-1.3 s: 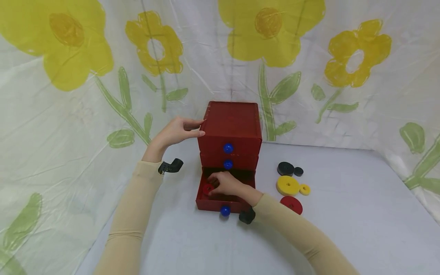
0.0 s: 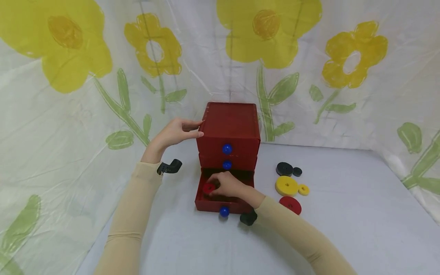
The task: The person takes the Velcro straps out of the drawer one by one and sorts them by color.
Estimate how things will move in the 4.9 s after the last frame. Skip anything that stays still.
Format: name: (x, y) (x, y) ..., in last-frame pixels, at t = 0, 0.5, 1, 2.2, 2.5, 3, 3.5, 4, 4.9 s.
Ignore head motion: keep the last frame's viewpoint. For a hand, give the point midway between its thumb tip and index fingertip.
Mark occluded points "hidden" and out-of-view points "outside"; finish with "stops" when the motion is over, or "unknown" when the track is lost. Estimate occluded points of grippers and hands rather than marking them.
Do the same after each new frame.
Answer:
small red Velcro strap roll: (208, 188) (217, 189) (228, 190) (260, 186) (269, 186) (282, 188) (296, 190) (306, 196) (309, 206)
right hand: (205, 189) (214, 190) (224, 191) (256, 188) (265, 188) (279, 189) (293, 191) (302, 197) (305, 209)

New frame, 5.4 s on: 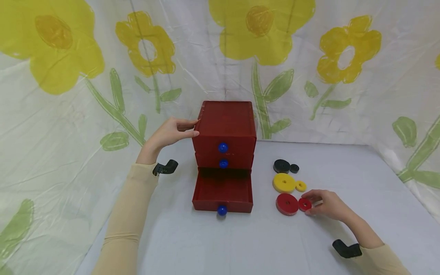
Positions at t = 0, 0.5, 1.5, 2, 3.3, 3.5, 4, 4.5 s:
red drawer with blue knob: (223, 195) (223, 195) (223, 195) (223, 195) (221, 192) (221, 189) (222, 183) (224, 178)
right hand: (301, 206) (302, 195) (258, 201) (237, 210) (222, 215) (222, 211) (222, 200) (222, 190)

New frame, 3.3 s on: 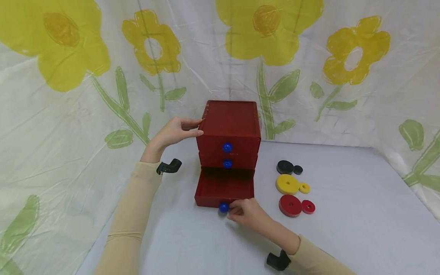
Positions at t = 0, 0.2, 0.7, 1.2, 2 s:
red drawer with blue knob: (225, 192) (225, 189) (226, 183) (227, 178) (228, 173)
right hand: (225, 214) (225, 211) (225, 200) (225, 190) (226, 181)

